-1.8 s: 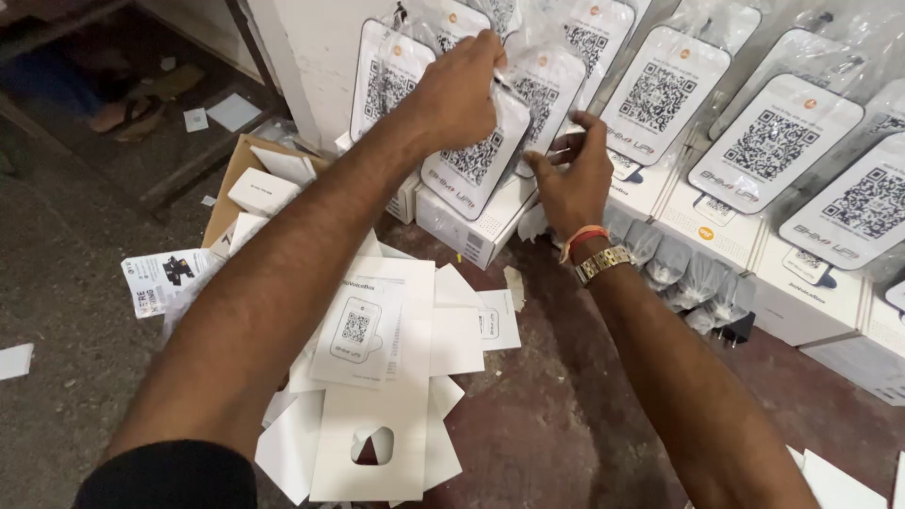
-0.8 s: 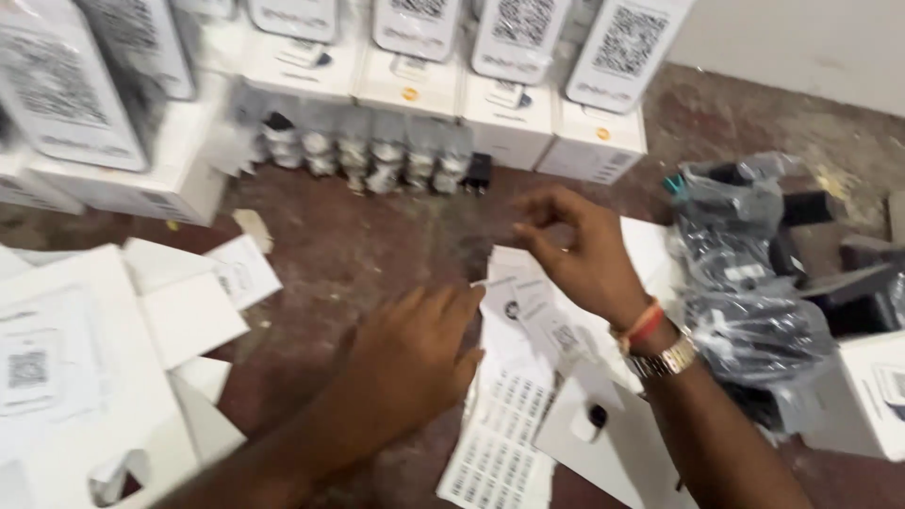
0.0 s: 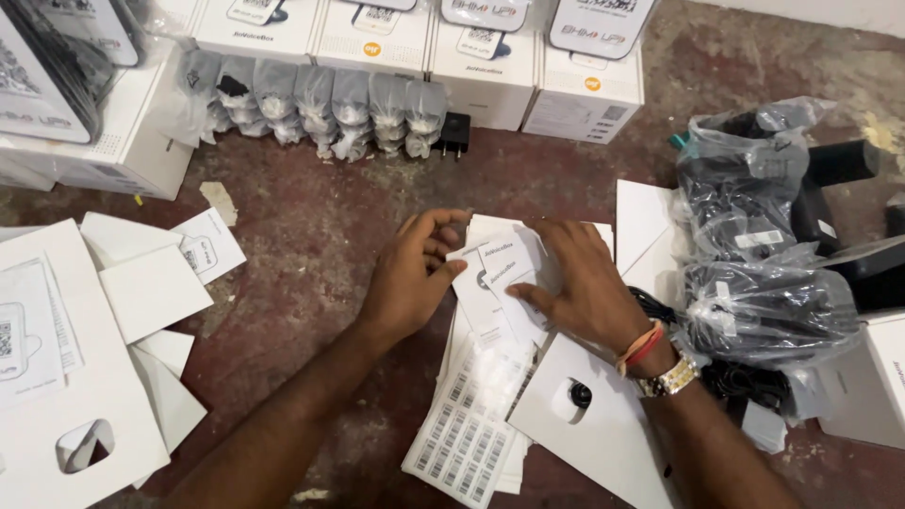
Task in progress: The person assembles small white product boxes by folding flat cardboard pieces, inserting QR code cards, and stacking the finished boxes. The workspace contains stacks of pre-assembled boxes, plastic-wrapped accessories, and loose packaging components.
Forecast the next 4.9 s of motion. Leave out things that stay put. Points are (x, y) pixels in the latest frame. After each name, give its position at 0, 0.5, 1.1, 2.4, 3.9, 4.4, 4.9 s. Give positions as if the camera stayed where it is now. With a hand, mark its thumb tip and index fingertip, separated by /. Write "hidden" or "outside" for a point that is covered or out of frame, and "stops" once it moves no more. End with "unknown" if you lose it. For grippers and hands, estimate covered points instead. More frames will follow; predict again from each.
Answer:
small stack of QR leaflets: (498, 280) (498, 252) (474, 270) (450, 242) (552, 185) (573, 157) (564, 159)
left hand: (464, 268)/(464, 220) (445, 240)/(432, 204) (441, 238)/(431, 201) (438, 257)/(383, 168) (519, 184)/(543, 142) (542, 176)/(546, 112) (537, 191)/(540, 126)
right hand: (510, 293)/(529, 224) (515, 205)/(532, 183) (492, 227)/(515, 184) (471, 272)/(485, 218) (580, 178)/(609, 140) (613, 159)/(636, 142) (589, 201)/(650, 139)

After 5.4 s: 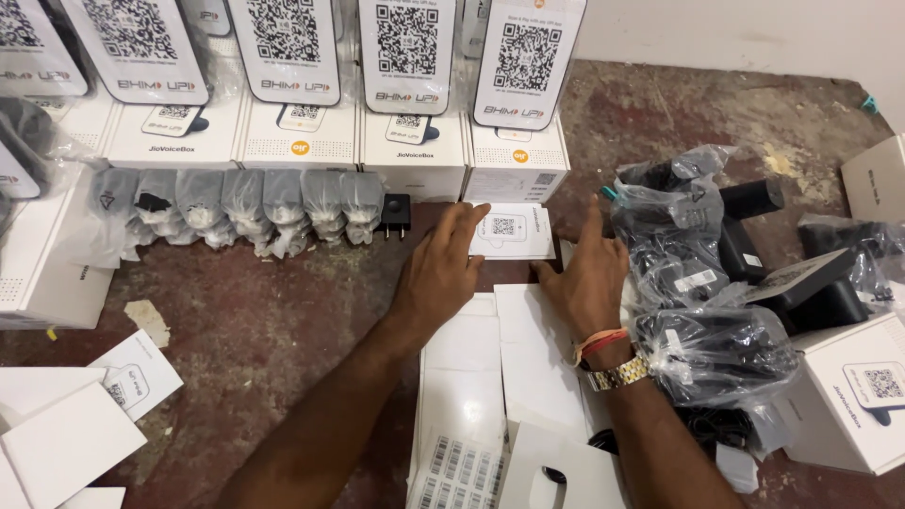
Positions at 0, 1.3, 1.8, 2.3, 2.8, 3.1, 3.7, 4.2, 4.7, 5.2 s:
barcode sticker sheet: (458, 475) (458, 475) (458, 475) (458, 475) (458, 475) (458, 475) outside (454, 476) (453, 438) (373, 389)
folded white cardboard insert with hole: (554, 475) (554, 475) (554, 475) (554, 475) (554, 475) (554, 475) (554, 475) (560, 506) (485, 451) (485, 451)
left hand: (482, 259)/(484, 206) (477, 256)/(481, 199) (491, 244)/(496, 206) (464, 240)/(459, 235) (478, 226)/(478, 219) (505, 221)/(508, 210) outside/(428, 436) outside/(418, 415) (433, 466)/(396, 380) (268, 463)/(241, 410)
right hand: (537, 267)/(599, 198) (550, 254)/(585, 184) (549, 251)/(592, 181) (551, 246)/(593, 175) (543, 233)/(589, 167) (553, 222)/(591, 159) (500, 420)/(487, 327) (506, 457)/(513, 356) (474, 443)/(481, 373) (413, 417)/(410, 366)

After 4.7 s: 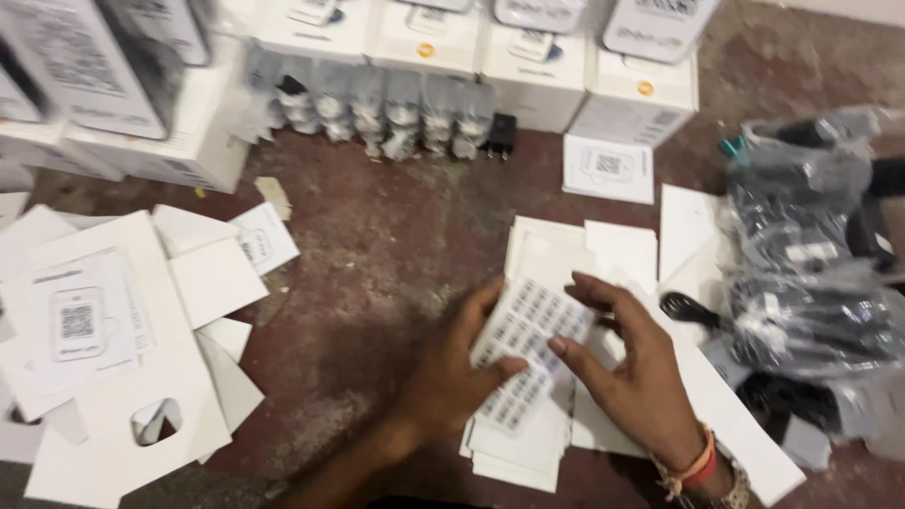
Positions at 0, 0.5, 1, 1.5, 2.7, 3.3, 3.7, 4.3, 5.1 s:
barcode sticker sheet: (526, 351) (461, 290) (349, 194) (307, 187) (313, 183) stops
long white cardboard insert with hole and slot: (120, 353) (120, 353) (120, 353) (120, 353) (117, 368) (237, 326) (270, 377) stops
fold-out QR instruction leaflet: (79, 322) (79, 322) (79, 322) (79, 322) (121, 317) (57, 322) (210, 302) (333, 320) (358, 321)
left hand: (520, 357)/(497, 276) (382, 315)/(364, 267) (318, 273)/(295, 223) (274, 264)/(239, 219) (76, 336)/(37, 324) (9, 345)/(8, 317) (162, 314)/(164, 270) (289, 356)/(304, 314) (347, 401)/(351, 355)
right hand: (562, 347)/(581, 286) (511, 310)/(512, 267) (381, 222)/(382, 201) (337, 236)/(324, 213) (171, 351)/(178, 290) (310, 304)/(312, 245) (316, 300)/(337, 197) (348, 299)/(337, 227) (372, 279)/(324, 240)

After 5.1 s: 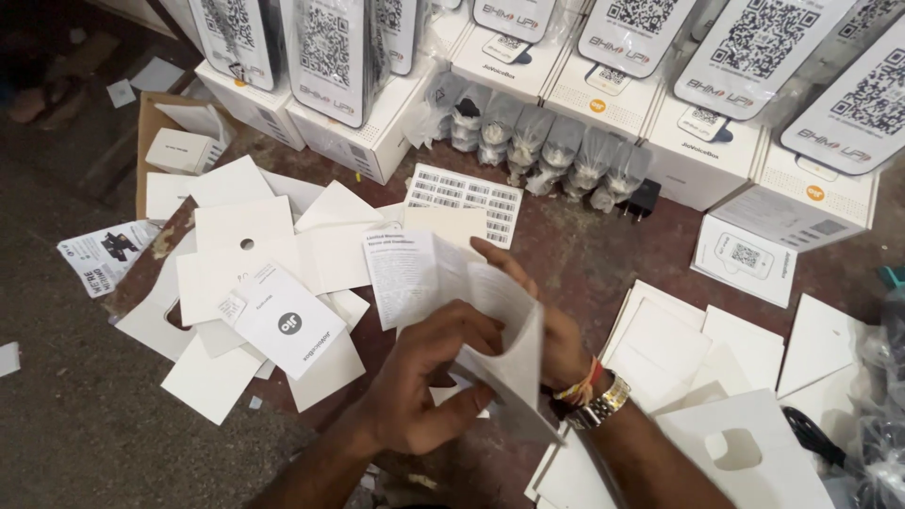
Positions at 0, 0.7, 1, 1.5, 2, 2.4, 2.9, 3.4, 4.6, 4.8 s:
fold-out QR instruction leaflet: (488, 325) (457, 321) (451, 306) (465, 288) (472, 280) (495, 292) (506, 285) (482, 276) (486, 280) (495, 275)
white card with round Jio logo: (284, 320) (284, 320) (284, 320) (284, 320) (284, 320) (284, 320) (284, 320) (284, 320) (266, 329) (294, 296)
left hand: (483, 392)/(494, 353) (451, 336)/(446, 302) (441, 307)/(419, 289) (468, 311)/(410, 254) (463, 282)/(462, 251) (483, 288)/(485, 261) (502, 290)/(483, 237) (475, 280)/(473, 265) (231, 298)/(213, 292) (263, 286)/(255, 260)
right hand: (526, 291)/(472, 245) (509, 308)/(481, 245) (517, 294)/(487, 259) (482, 302)/(490, 248) (502, 287)/(529, 226) (491, 299)/(510, 245) (517, 277)/(537, 239) (490, 288)/(499, 253) (502, 280)/(502, 268) (511, 275)/(512, 262)

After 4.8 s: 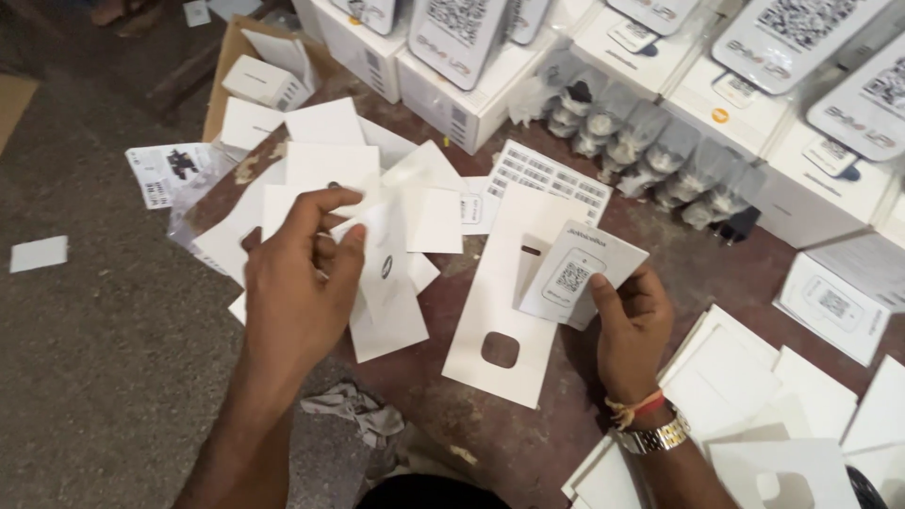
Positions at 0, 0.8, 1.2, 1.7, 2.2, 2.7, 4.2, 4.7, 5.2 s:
fold-out QR instruction leaflet: (580, 274) (621, 255) (627, 249) (634, 258) (663, 260) (652, 240) (573, 242) hidden hidden
white card with round Jio logo: (382, 254) (589, 274) (593, 272) (575, 208) (602, 234) (619, 257) (570, 249) (610, 225) (582, 250)
creased white cardboard strip with notches: (371, 219) (371, 219) (371, 219) (371, 219) (371, 219) (371, 219) (371, 219) (371, 219) (351, 226)
left hand: (361, 240)/(355, 211) (573, 248)/(574, 221) (557, 243)/(559, 216) (550, 254)/(551, 212) (581, 275)/(570, 241) (603, 278)/(585, 215) (538, 255)/(541, 217) (466, 260)/(469, 212) (394, 258)/(364, 176)
right hand: (598, 278)/(600, 264) (600, 275)/(615, 254) (611, 275)/(617, 256) (663, 265)/(665, 249) (656, 269)/(669, 251) (619, 274)/(647, 244) (576, 287)/(583, 268) (606, 274)/(609, 260) (592, 287)/(594, 268)

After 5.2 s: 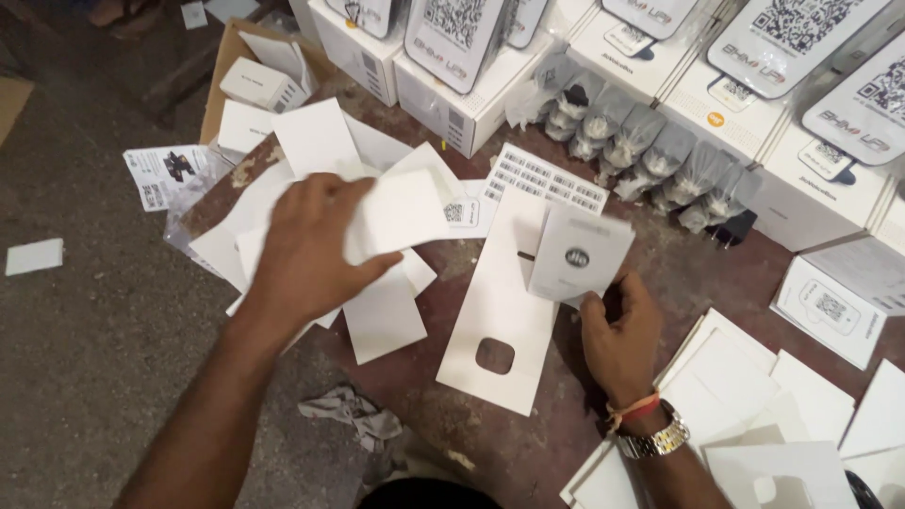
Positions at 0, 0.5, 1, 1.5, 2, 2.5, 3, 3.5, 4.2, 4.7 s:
long white cardboard insert with hole and slot: (509, 303) (509, 303) (509, 303) (509, 303) (509, 303) (509, 303) (509, 303) (518, 322) (496, 372) (496, 372)
white card with round Jio logo: (580, 256) (575, 259) (581, 252) (591, 249) (623, 234) (616, 211) hidden hidden hidden hidden
small QR code booklet: (464, 211) (464, 211) (470, 213) (460, 223) (555, 194) (591, 260) (601, 273) (640, 260) (571, 195) (587, 192)
creased white cardboard strip with notches: (346, 230) (318, 258) (331, 275) stops
left hand: (391, 262)/(362, 181) (398, 275)/(347, 195) (455, 252)/(476, 174) (457, 231)/(472, 193) (529, 175)/(542, 160) (580, 244)/(566, 200) (588, 273)/(588, 250) (534, 386)/(543, 318) (544, 187)/(554, 167) (556, 190)/(573, 170)
right hand: (589, 292)/(592, 274) (592, 291)/(595, 278) (601, 287)/(605, 272) (608, 286)/(608, 271) (626, 277)/(629, 265) (627, 285)/(616, 260) (606, 285)/(622, 272) (653, 277)/(672, 266) (592, 206)/(612, 181) (584, 214)/(603, 191)

